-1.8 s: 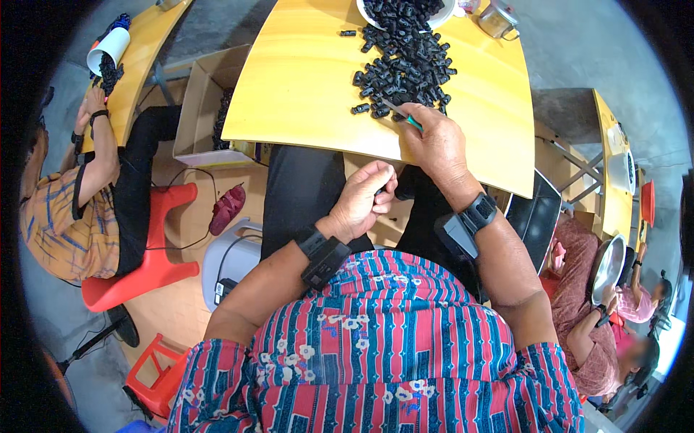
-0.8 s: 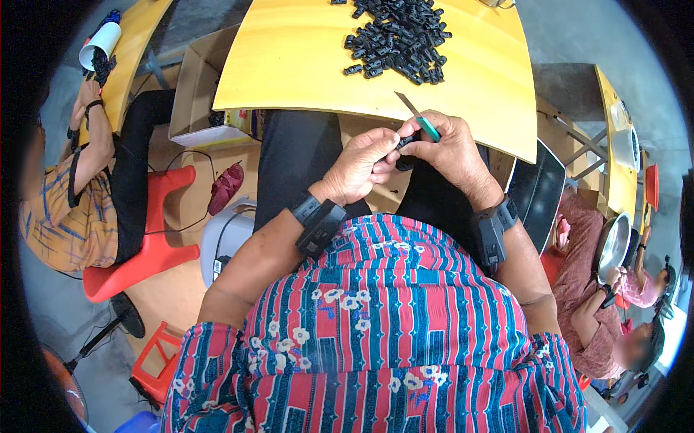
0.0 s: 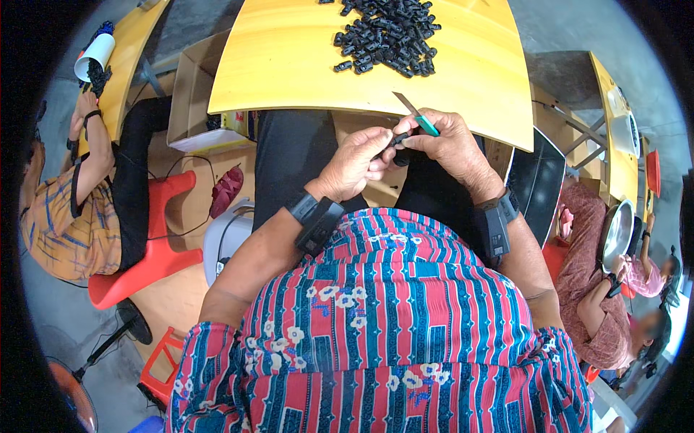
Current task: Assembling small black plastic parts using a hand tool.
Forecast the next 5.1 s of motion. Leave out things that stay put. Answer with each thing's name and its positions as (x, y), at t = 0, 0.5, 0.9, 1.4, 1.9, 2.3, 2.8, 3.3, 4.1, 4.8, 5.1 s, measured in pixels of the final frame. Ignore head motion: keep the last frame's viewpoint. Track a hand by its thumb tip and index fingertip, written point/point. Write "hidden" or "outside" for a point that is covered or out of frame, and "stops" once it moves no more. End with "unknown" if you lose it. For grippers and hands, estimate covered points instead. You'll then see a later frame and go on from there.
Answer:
green-handled knife: (419, 117) (417, 118) (418, 118) (418, 117) (418, 116) (417, 118) (419, 118) (418, 119) (386, 139) (383, 136) (380, 134)
small black plastic part: (400, 137) (397, 138) (395, 137) (401, 133) (397, 139) (396, 141) (396, 141) (393, 140) (386, 129) stops
left hand: (386, 133)/(393, 142) (387, 135)/(396, 143) (386, 135)/(394, 140) (387, 135)/(397, 136) (387, 133)/(396, 143) (387, 134)/(399, 148) (386, 134)/(406, 128) (385, 135)/(405, 125) (378, 130)/(384, 134) (375, 125)/(381, 132) (372, 124)/(377, 129)
right hand: (405, 143)/(400, 132) (407, 139)/(394, 129) (408, 140)/(395, 126) (401, 141)/(394, 125) (407, 144)/(398, 134) (406, 141)/(396, 130) (406, 140)/(395, 132) (401, 137)/(392, 128) (390, 143)/(402, 146) (386, 143)/(397, 145) (385, 140)/(395, 142)

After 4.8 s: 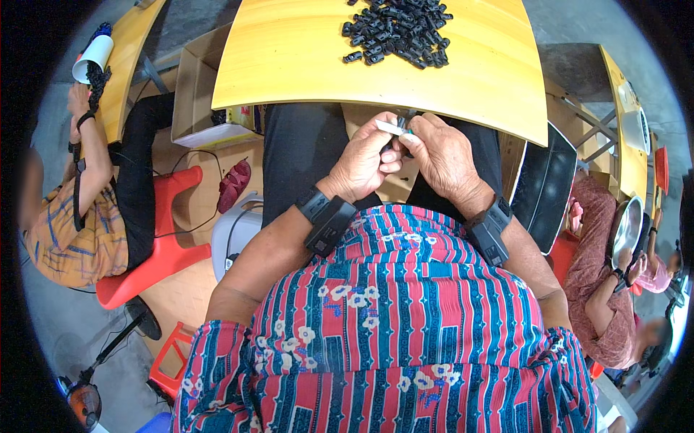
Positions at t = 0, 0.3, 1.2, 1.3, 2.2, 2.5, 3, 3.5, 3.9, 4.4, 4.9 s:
green-handled knife: (399, 131) (396, 129) (409, 111) (413, 110) (402, 131) (404, 132) (402, 133) (400, 128) (434, 124) (405, 145) (414, 130)
right hand: (403, 139)/(413, 140) (401, 135)/(411, 137) (420, 115)/(415, 132) (425, 113)/(418, 133) (406, 139)/(417, 141) (406, 139)/(418, 140) (406, 140)/(417, 140) (405, 137)/(418, 140) (420, 124)/(417, 118) (411, 149)/(402, 122) (404, 142)/(406, 119)

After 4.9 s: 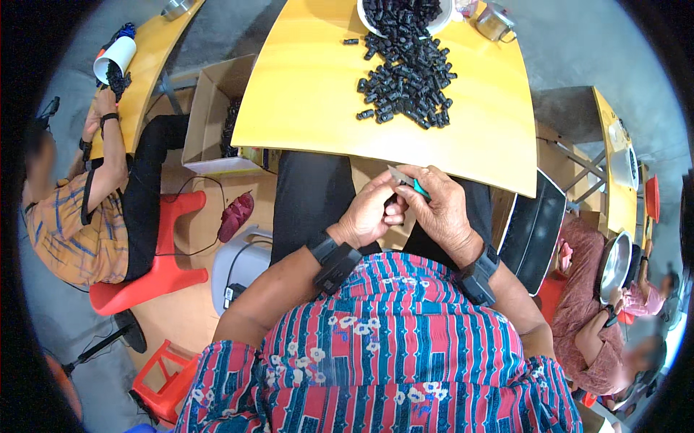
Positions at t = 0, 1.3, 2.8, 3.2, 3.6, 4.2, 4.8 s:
green-handled knife: (411, 182) (401, 124) (411, 164) (414, 168) (390, 179) stops
small black plastic part: hidden (396, 128) (393, 179) (389, 172) stops
handful of black plastic parts: (390, 200) (395, 195) (376, 199) (375, 193) stops
left hand: (396, 176)/(405, 181) (403, 178)/(406, 183) (384, 179)/(401, 169) (380, 171)/(387, 175) stops
right hand: (401, 192)/(405, 172) (403, 134)/(405, 122) (401, 181)/(388, 170) (405, 175)/(406, 170) (395, 187)/(401, 182) stops

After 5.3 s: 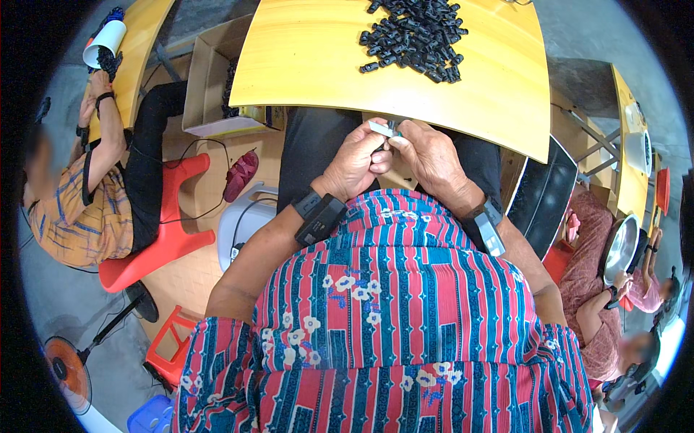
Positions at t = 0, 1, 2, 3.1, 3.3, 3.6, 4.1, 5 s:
green-handled knife: (389, 132) (398, 143) (426, 121) (408, 139) (465, 128) (577, 161) (602, 210) (444, 67)
small black plastic part: (391, 127) (385, 127) (401, 133) (416, 140) (420, 142) hidden hidden hidden
handful of black plastic parts: (380, 148) hidden (385, 148) (378, 156) (402, 150) (478, 163) hidden hidden
left hand: (382, 131)/(386, 126) (378, 122)/(387, 125) (389, 128)/(395, 135) (390, 134)/(403, 134) (420, 130)/(424, 132) (490, 150)/(492, 155) (532, 140)/(535, 160) (391, 113)/(414, 115)
right hand: (396, 142)/(406, 141) (403, 148)/(395, 122) (407, 140)/(401, 129) (407, 148)/(399, 133) (450, 136)/(451, 113) (560, 148)/(565, 139) (590, 195)/(594, 191) (439, 72)/(435, 63)

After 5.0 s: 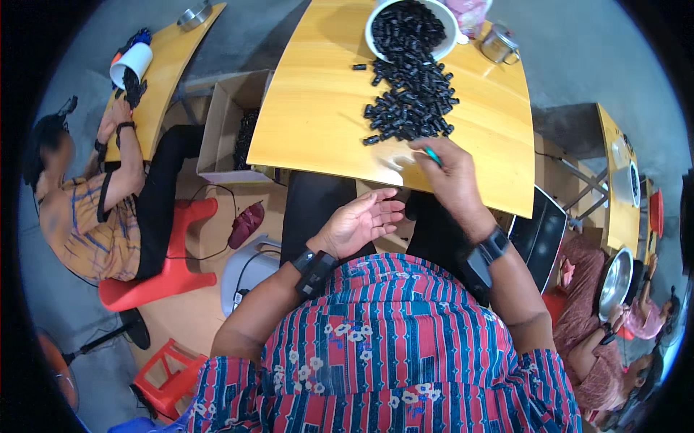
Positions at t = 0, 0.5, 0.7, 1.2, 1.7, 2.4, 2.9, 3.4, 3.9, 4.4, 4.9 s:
green-handled knife: (427, 150) (381, 154) (381, 153) (412, 182) (412, 190) (407, 193) (385, 205) (385, 205) (386, 203) (402, 188) (411, 193)
small black plastic part: hidden hidden hidden (396, 192) (390, 206) (386, 203) stops
left hand: (374, 195)/(395, 195) (376, 198)/(393, 200) (375, 199)/(390, 202) (371, 185)/(391, 197) (380, 201)/(389, 206) (381, 199)/(390, 202) (375, 196)/(380, 198) (376, 197)/(383, 201) stops
right hand: (422, 156)/(418, 146) (391, 157)/(388, 148) (395, 165)/(393, 152) (401, 198)/(403, 188) (397, 211)/(393, 197) (397, 203)/(389, 193) (388, 213)/(399, 208) (388, 214)/(397, 210) (389, 212)/(398, 209) (401, 199)/(400, 194) (393, 206)/(389, 192)

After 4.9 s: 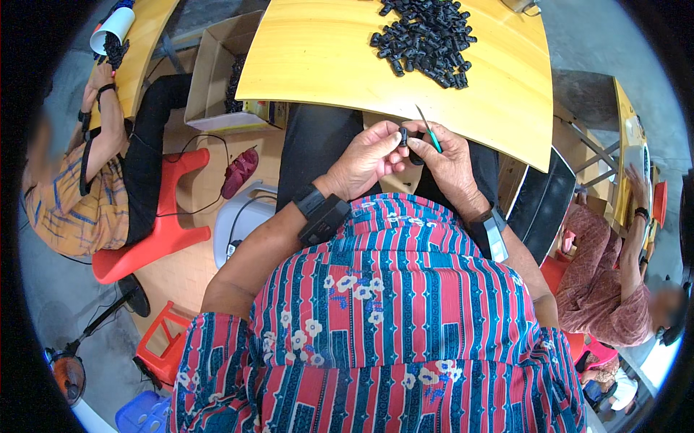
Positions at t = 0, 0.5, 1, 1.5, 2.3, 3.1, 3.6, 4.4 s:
green-handled knife: (430, 131) (432, 125) (428, 123) (434, 128) (405, 138) (403, 139) (400, 137) (398, 137)
right hand: (411, 145)/(407, 129) (411, 141)/(408, 129) (411, 139)/(403, 128) (415, 142)/(409, 131) (409, 148)/(418, 147) stops

